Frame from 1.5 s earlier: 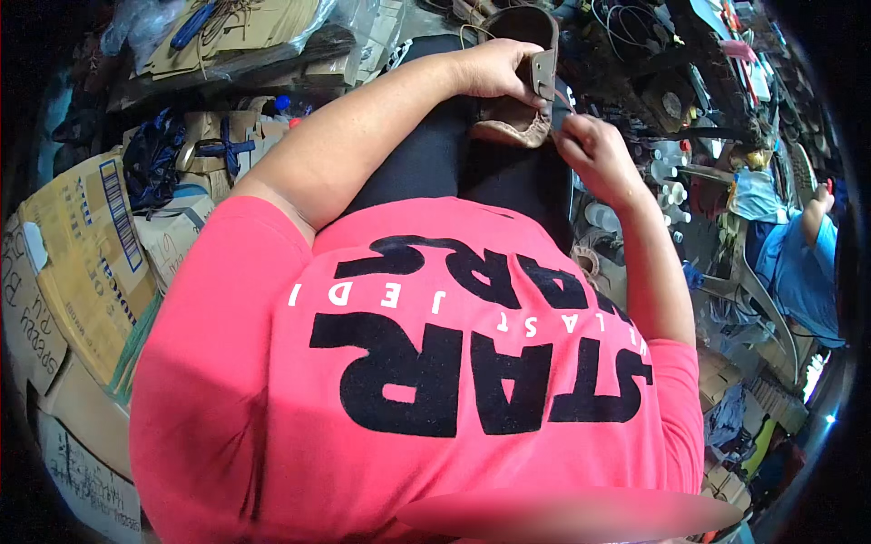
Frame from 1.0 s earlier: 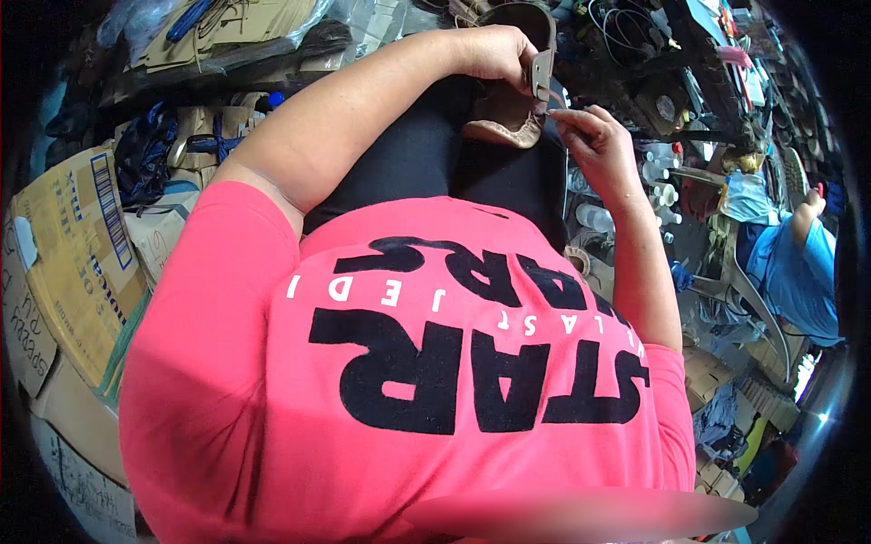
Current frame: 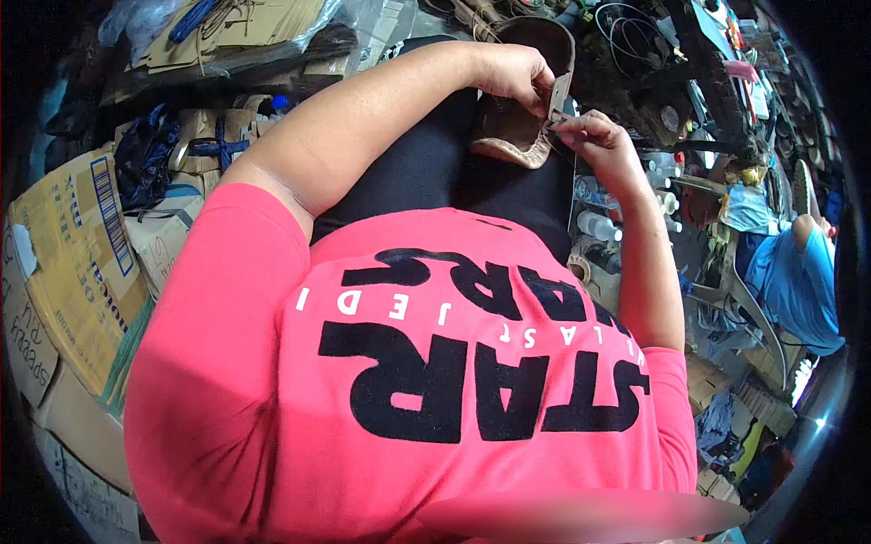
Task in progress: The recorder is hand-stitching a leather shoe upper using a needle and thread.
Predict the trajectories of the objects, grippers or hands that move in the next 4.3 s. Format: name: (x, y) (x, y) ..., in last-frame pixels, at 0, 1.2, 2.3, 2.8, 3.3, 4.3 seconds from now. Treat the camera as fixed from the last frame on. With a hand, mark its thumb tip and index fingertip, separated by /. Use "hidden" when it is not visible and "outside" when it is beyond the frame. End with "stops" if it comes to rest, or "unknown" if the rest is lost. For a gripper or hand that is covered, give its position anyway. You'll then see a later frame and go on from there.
brown leather shoe upper: (524, 99) (515, 88) (517, 91) (517, 91) (516, 91) (515, 82)
metal sewing needle: (551, 125) (534, 123) (539, 122) hidden hidden hidden
tan stitching thread: (572, 170) (487, 97) (514, 113) (512, 100) (528, 120) (406, 86)
left hand: (541, 121)/(553, 115) (447, 83)/(472, 87) (488, 105)/(503, 103) (491, 107)/(508, 109) (491, 103)/(509, 108) (511, 121)/(519, 101)

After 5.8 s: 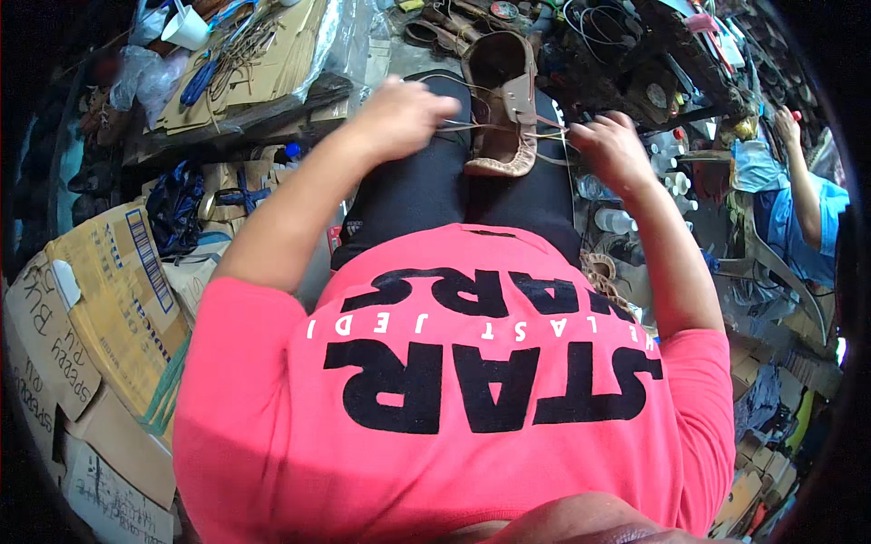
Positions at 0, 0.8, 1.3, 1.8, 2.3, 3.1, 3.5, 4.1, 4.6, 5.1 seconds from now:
metal sewing needle: hidden hidden (532, 132) (529, 135) (551, 141) (578, 151) (598, 179) (573, 164) (542, 146) (542, 138)
tan stitching thread: (497, 126) (487, 129) (559, 144) (556, 154) (542, 143) (516, 125) (545, 139) (550, 148) (555, 156) (564, 169)
left hand: (432, 118)/(439, 119) (289, 156)/(284, 150) (517, 132)/(520, 99) (513, 136)/(525, 127) (504, 131)/(512, 123) (456, 44)/(444, 84) (387, 42)/(392, 71) (522, 129)/(524, 112) (504, 133)/(523, 102) (515, 119)/(530, 108)
right hand: (587, 144)/(574, 136) (677, 204)/(672, 200) (558, 133)/(551, 126) (551, 148)/(541, 138) (540, 142)/(537, 144) (595, 153)/(593, 160) (606, 184)/(605, 192) (541, 143)/(557, 142) (564, 163)/(563, 155) (560, 150)/(552, 137)

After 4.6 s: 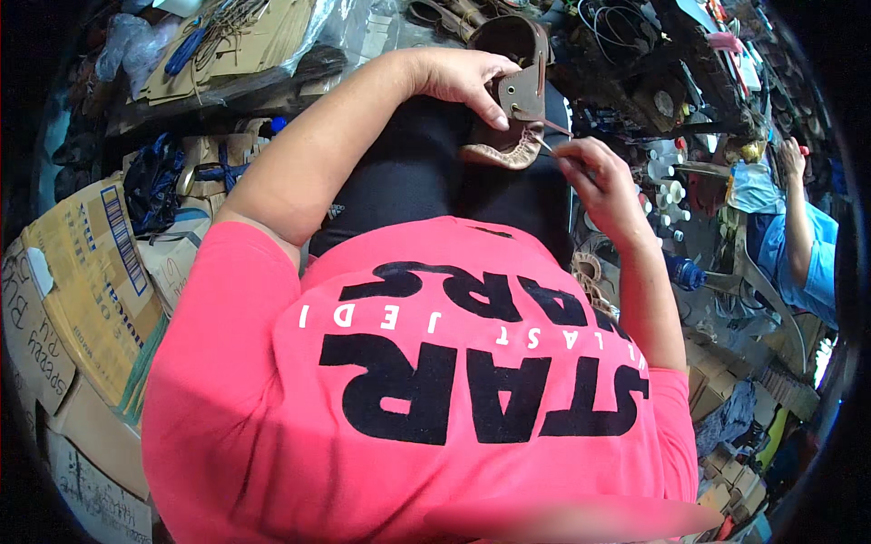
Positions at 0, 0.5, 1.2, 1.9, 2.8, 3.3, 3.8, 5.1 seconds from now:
metal sewing needle: (543, 143) (544, 135) (563, 133) (561, 134) (561, 134) (522, 129) hidden hidden
tan stitching thread: (555, 155) (563, 169) (569, 186) (465, 114) (464, 118) (481, 118) (499, 118) (561, 153)
left hand: (505, 124)/(527, 94) (518, 112)/(535, 101) (543, 120)/(552, 118) (544, 119)/(551, 117) (543, 124)/(552, 119) (508, 97)/(530, 82) (473, 122)/(481, 118) (481, 104)/(493, 103)
right hand: (565, 163)/(564, 155) (561, 149)/(554, 135) (575, 147)/(566, 135) (574, 149)/(568, 136) (572, 145)/(565, 135) (536, 133)/(537, 124) (547, 138)/(536, 122) (547, 127)/(533, 118)

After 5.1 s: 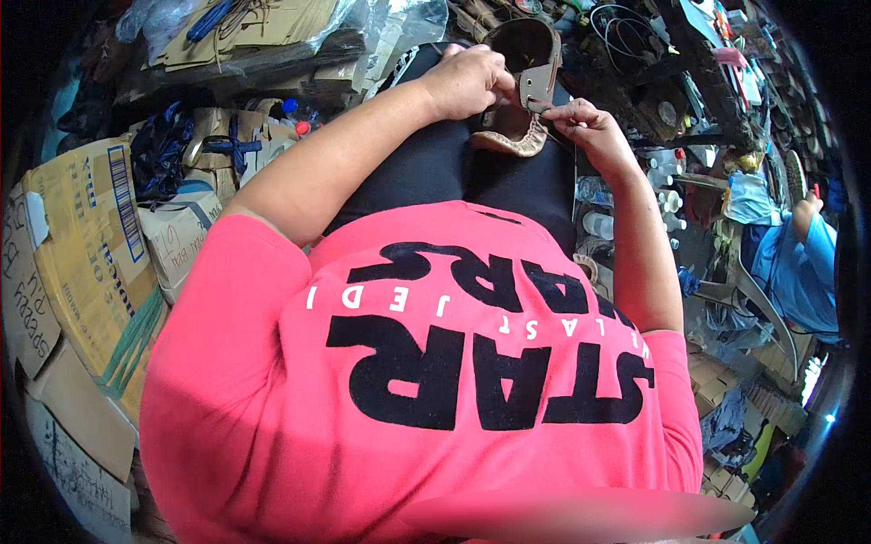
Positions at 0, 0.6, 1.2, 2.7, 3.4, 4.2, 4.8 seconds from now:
brown leather shoe upper: (517, 88) (520, 84) (519, 87) (520, 128) (520, 128) (523, 94) (521, 92)
tan stitching thread: (569, 150) (571, 151) (523, 112) (573, 138) (490, 94) hidden hidden
left hand: (495, 98)/(507, 98) (516, 112)/(519, 95) (497, 108)/(496, 102) (574, 108)/(566, 114) (482, 91)/(500, 65) (530, 115)/(541, 109) (517, 94)/(535, 92)
right hand: (557, 124)/(544, 115) (550, 125)/(546, 112) (559, 128)/(565, 129) (648, 66)/(623, 59) (584, 134)/(578, 121) (564, 135)/(557, 123) (554, 122)/(548, 118)

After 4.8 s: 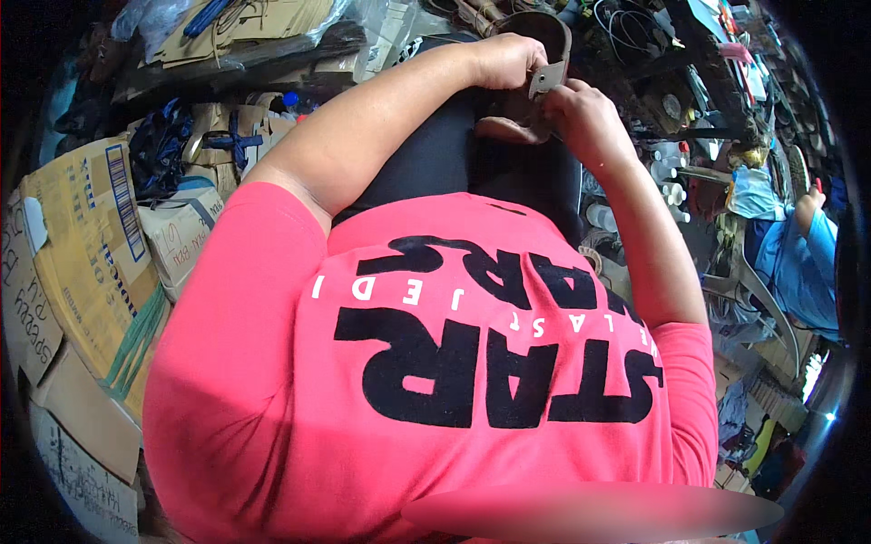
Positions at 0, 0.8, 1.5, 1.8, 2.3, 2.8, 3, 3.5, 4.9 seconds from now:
brown leather shoe upper: (525, 82) (529, 71) (524, 72) (524, 72) (524, 77) (523, 75) (527, 78) (522, 73) (555, 96)
metal sewing needle: (560, 119) (565, 127) hidden hidden hidden (598, 128) (574, 119) (553, 101) (589, 130)
tan stitching thread: hidden (562, 120) (497, 69) (462, 63) (495, 89) (568, 126) (570, 132) (471, 85) (517, 85)
left hand: (520, 84)/(539, 81) (508, 99)/(514, 86) outside/(456, 19) (388, 12)/(392, 38) (542, 89)/(547, 63) (541, 100)/(539, 85) (541, 107)/(546, 83) (535, 96)/(537, 79) (571, 110)/(574, 110)
right hand: (559, 112)/(553, 108) (585, 142)/(584, 143) (577, 146)/(586, 162) (593, 170)/(585, 177) (553, 107)/(570, 109) (604, 153)/(612, 167) (590, 141)/(584, 128) (573, 117)/(566, 104) (597, 139)/(589, 126)

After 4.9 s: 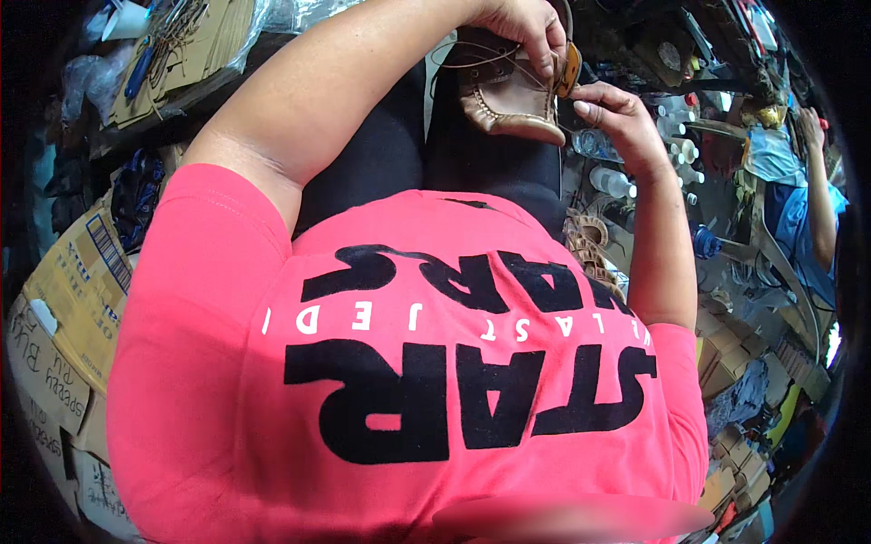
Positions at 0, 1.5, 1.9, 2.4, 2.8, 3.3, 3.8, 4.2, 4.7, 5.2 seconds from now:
brown leather shoe upper: (517, 65) (520, 60) (517, 59) (465, 54) (466, 51) (459, 55) (471, 52) stops
tan stitching thread: (474, 57) (473, 64) (469, 63) (415, 74) (380, 59) (432, 71) (480, 68) (478, 64) (468, 47) (549, 113)
left hand: (540, 77)/(547, 76) (547, 84)/(552, 83) (543, 83)/(550, 81) (482, 51)/(495, 35) (106, 62)/(120, 26) (384, 82)/(398, 69) (449, 62)/(466, 58) (447, 56)/(464, 51) (448, 77)/(464, 71) (465, 64)/(479, 58)
right hand: (578, 108)/(568, 93) (579, 103)/(572, 91) (573, 104)/(561, 92) (513, 89)/(507, 80) (534, 82)/(511, 60) (537, 83)/(501, 32) (533, 68)/(535, 38) (534, 69)/(534, 41) (534, 81)/(524, 64) (522, 80)/(511, 66)

